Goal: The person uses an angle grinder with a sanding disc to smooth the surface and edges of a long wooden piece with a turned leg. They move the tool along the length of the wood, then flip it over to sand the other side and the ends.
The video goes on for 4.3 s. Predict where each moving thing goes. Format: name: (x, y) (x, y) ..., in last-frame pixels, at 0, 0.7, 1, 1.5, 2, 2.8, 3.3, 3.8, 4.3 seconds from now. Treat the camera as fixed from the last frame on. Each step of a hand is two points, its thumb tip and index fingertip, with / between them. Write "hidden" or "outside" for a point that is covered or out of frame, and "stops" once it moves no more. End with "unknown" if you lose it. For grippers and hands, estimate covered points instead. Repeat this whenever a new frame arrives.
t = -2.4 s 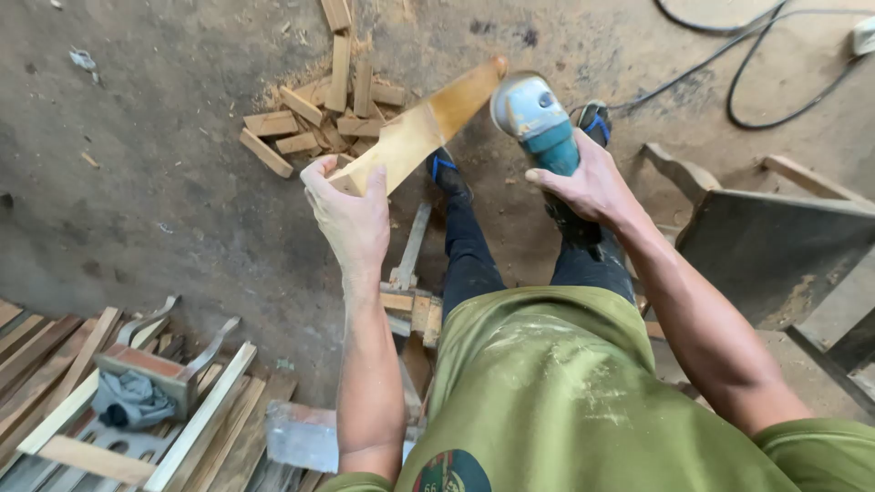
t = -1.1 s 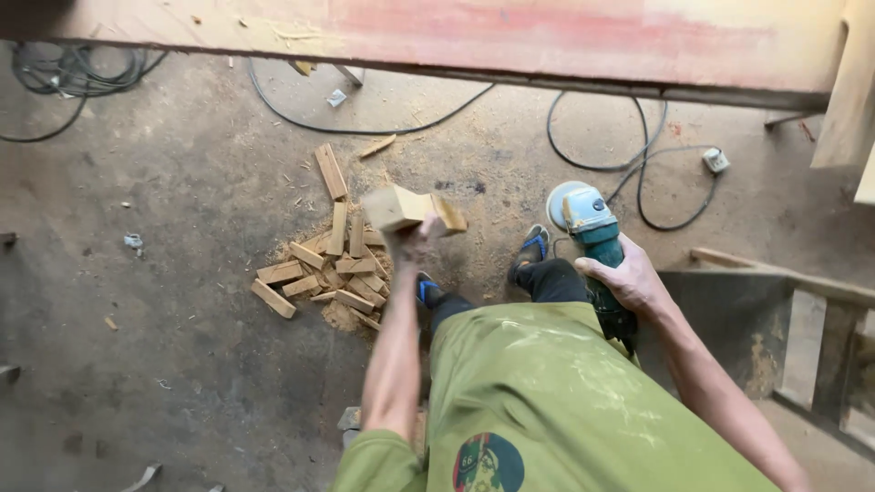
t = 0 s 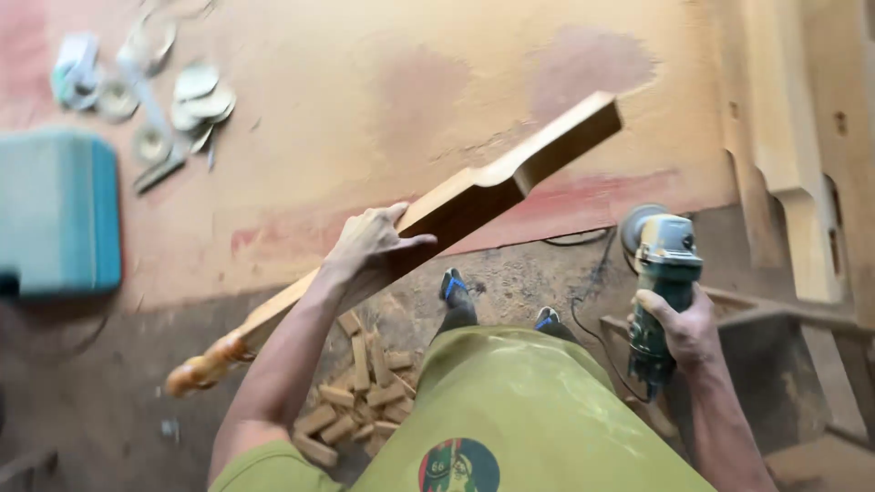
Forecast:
long wooden leg with turned end: (410, 241) (412, 203) (410, 213) (422, 210) stops
teal angle grinder with sanding disc: (662, 287) (617, 251) (603, 232) (553, 217) (546, 217) (554, 217) (574, 221) (549, 215) (544, 209)
left hand: (437, 238)/(411, 212) (416, 198)/(410, 181) (398, 231)/(399, 190) (423, 190)/(398, 195) stops
right hand: (641, 294)/(649, 290) (574, 256)/(595, 246) (578, 240)/(596, 226) (528, 226)/(545, 217) (524, 227)/(537, 217) (530, 225)/(551, 220) (546, 228)/(567, 221) (527, 225)/(541, 214) (526, 217)/(538, 211)

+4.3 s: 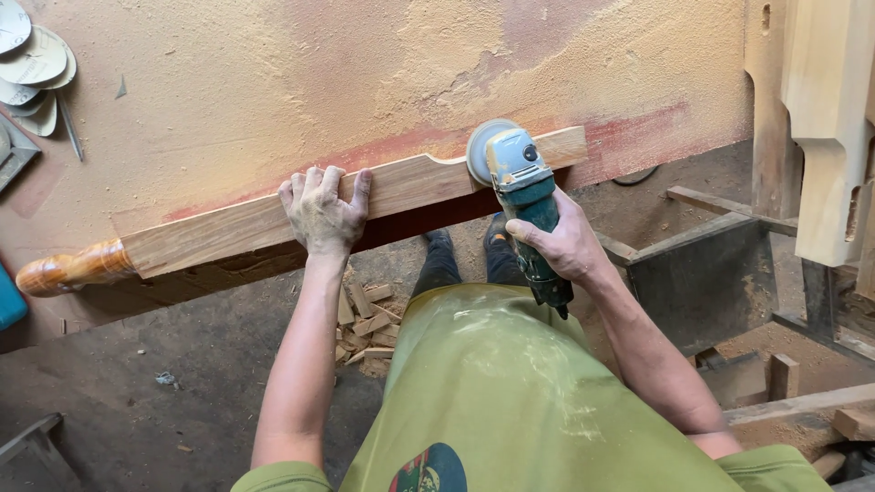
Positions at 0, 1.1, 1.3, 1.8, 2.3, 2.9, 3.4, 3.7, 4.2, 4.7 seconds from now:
teal angle grinder with sanding disc: (529, 205) (543, 203) (552, 202) (583, 205) (611, 204) (593, 219) (553, 236) (544, 237) (544, 234) (565, 233)
right hand: (508, 218)/(521, 205) (517, 219)/(540, 203) (524, 218)/(547, 200) (557, 215)/(577, 196) (587, 211)/(606, 193) (568, 225)/(586, 205) (532, 247)/(550, 226) (518, 246)/(535, 220) (519, 243)/(536, 219) (541, 243)/(561, 221)

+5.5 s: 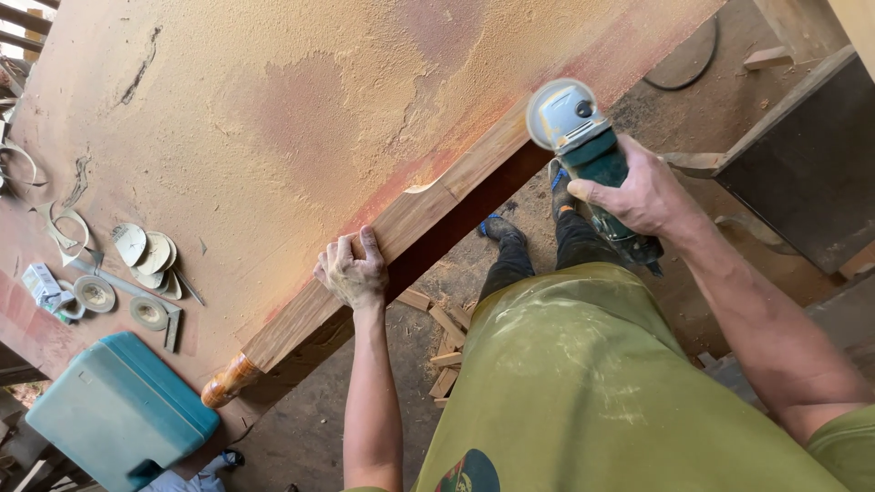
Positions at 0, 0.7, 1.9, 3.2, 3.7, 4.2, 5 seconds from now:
teal angle grinder with sanding disc: (593, 161) (514, 204) (546, 178) (591, 152) (546, 193) (547, 200) (593, 170)
right hand: (563, 180)/(588, 157) (490, 229)/(505, 197) (517, 199)/(540, 169) (562, 167)/(591, 147) (524, 213)/(546, 184) (528, 217)/(549, 185) (565, 189)/(591, 162)

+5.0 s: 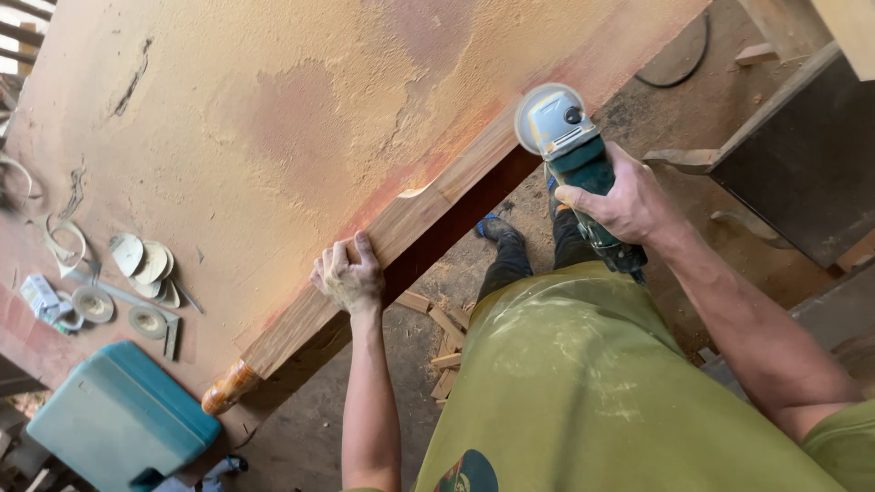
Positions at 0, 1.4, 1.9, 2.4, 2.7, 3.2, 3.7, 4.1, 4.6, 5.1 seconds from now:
teal angle grinder with sanding disc: (582, 169) (514, 214) (529, 206) (532, 202) (507, 208) (506, 203) (513, 196) (526, 185) (504, 208) (512, 203)
right hand: (555, 189)/(580, 161) (489, 236)/(510, 208) (507, 228)/(528, 195) (507, 222)/(527, 194) (486, 234)/(501, 202) (483, 227)/(500, 196) (492, 223)/(511, 191) (506, 209)/(523, 179) (483, 234)/(497, 204) (491, 227)/(510, 194)

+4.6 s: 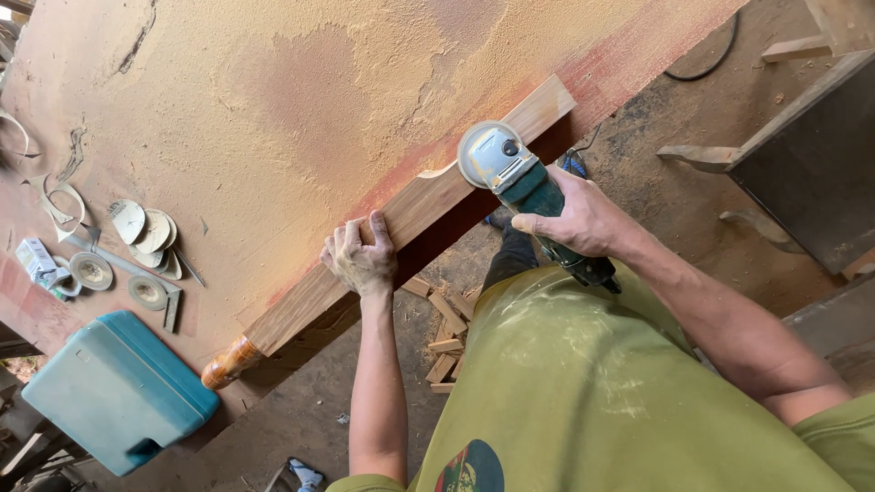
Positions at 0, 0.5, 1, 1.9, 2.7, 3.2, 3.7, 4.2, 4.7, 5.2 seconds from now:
teal angle grinder with sanding disc: (532, 195) (541, 191) (558, 184) (541, 200) (554, 193) (532, 195) (533, 190) (544, 184) (526, 188) (529, 178)
right hand: (510, 221)/(524, 190) (518, 214)/(538, 182) (535, 205)/(551, 177) (511, 221)/(532, 189) (533, 219)/(551, 187) (512, 221)/(525, 189) (512, 215)/(531, 185) (519, 210)/(540, 178) (512, 214)/(528, 182) (509, 205)/(528, 174)

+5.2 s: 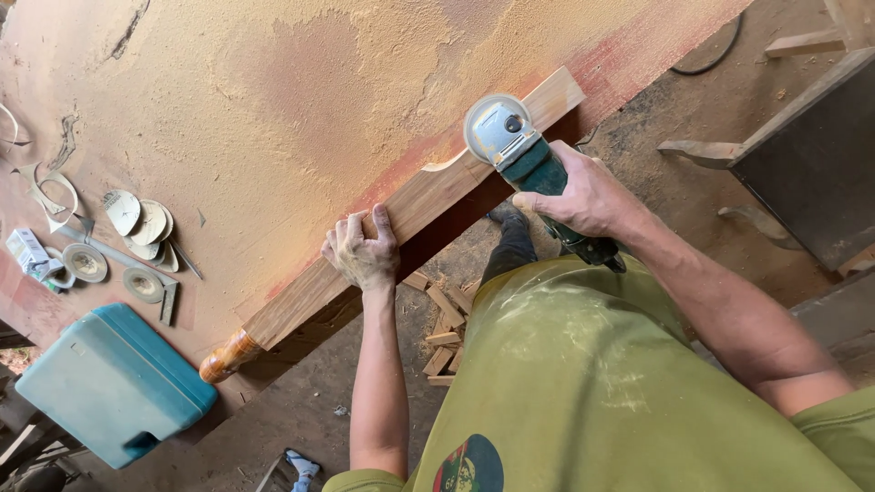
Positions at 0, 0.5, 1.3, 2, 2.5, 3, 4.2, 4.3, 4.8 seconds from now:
teal angle grinder with sanding disc: (536, 172) (543, 195) (559, 195) (548, 192) (543, 192) (572, 172) (535, 178) (533, 178) (549, 163)
right hand: (516, 199)/(535, 167) (521, 219)/(536, 186) (533, 218)/(556, 184) (521, 217)/(538, 184) (516, 217)/(536, 186) (547, 196)/(566, 160) (513, 204)/(530, 171) (511, 203)/(528, 171) (526, 186)/(548, 156)

